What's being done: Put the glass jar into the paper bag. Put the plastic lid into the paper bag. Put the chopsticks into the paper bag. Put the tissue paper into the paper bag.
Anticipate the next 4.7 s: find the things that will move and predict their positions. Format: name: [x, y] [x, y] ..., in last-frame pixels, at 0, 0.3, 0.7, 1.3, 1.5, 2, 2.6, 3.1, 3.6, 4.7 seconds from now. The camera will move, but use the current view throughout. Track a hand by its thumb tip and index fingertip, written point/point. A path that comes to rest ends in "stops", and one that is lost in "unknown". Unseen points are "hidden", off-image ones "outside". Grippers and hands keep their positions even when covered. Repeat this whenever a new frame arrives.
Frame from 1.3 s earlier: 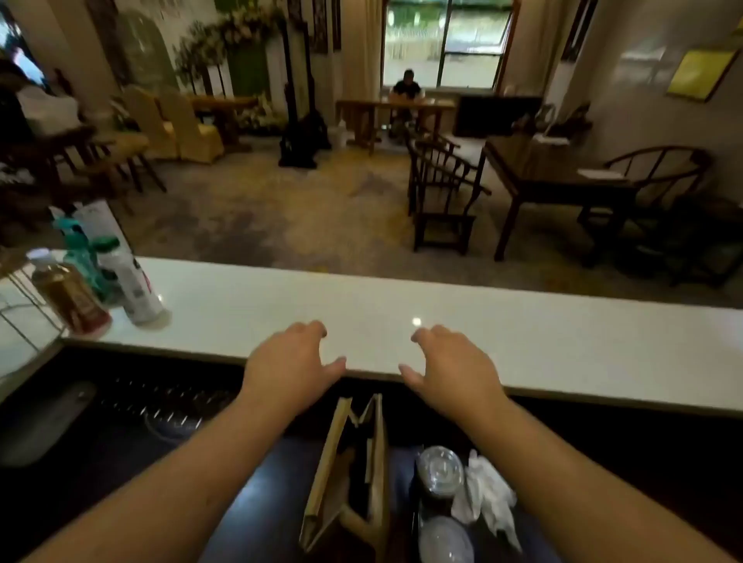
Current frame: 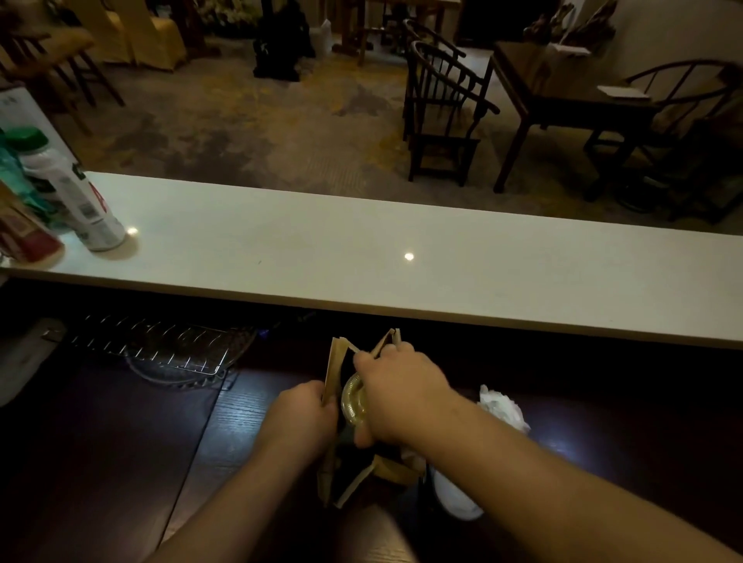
round translucent plastic lid: [456, 496] [456, 492] [456, 487] [456, 481] [458, 451] hidden hidden [363, 457] stops
wrapped black chopsticks: [438, 433] [438, 433] [438, 433] [438, 433] [438, 433] [438, 433] [438, 433] [428, 432] [381, 366] [368, 423]
crumpled white tissue paper: [503, 411] [503, 411] [503, 411] [503, 411] [503, 411] [503, 411] [503, 411] [503, 411] [503, 411] [445, 376]
left hand: [332, 392]/[328, 411] [329, 391]/[324, 414] [328, 396]/[321, 417] [336, 400]/[330, 422] [335, 403]/[327, 423] [333, 400]/[328, 422] [330, 404]/[324, 426] [338, 408]/[337, 427] [333, 404]/[330, 418] [336, 409]/[335, 422]
right hand: [360, 439]/[363, 365] [360, 400]/[358, 370] [346, 398]/[344, 378] [456, 525]/[456, 455] [461, 504]/[454, 422] [358, 455]/[360, 404] [344, 407]/[347, 407] [428, 446]/[428, 435] [369, 374]/[379, 376] [440, 384]/[445, 361]

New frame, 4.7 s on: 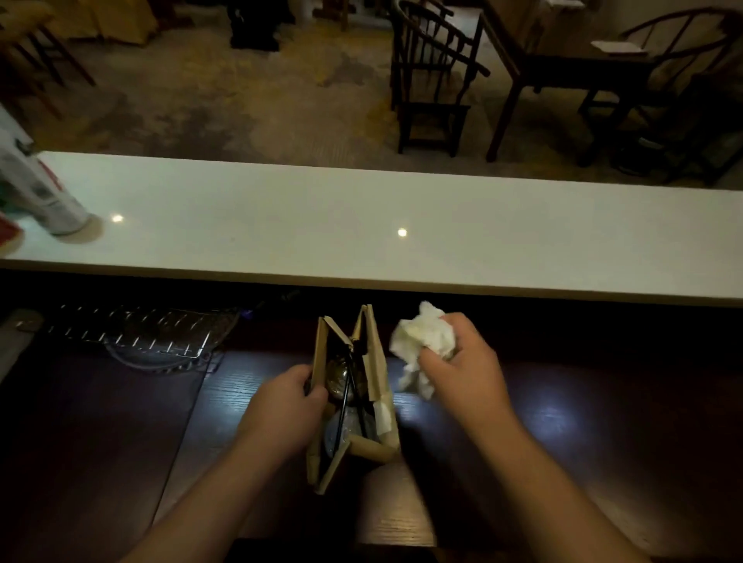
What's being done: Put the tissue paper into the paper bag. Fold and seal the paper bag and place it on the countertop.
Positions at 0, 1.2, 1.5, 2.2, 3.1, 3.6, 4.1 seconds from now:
crumpled white tissue paper: [423, 345] [333, 395] [333, 395] hidden hidden hidden hidden
left hand: [317, 384]/[315, 398] [318, 357]/[312, 341] [316, 415]/[315, 335] [317, 366]/[330, 331] [301, 369]/[307, 362] [317, 374]/[305, 367] [302, 361]/[288, 367]
right hand: [421, 354]/[425, 331] [439, 387]/[444, 399] [397, 425]/[402, 325] [375, 376]/[377, 364] [366, 369]/[365, 363] [377, 374]/[384, 373] [402, 366]/[419, 376]

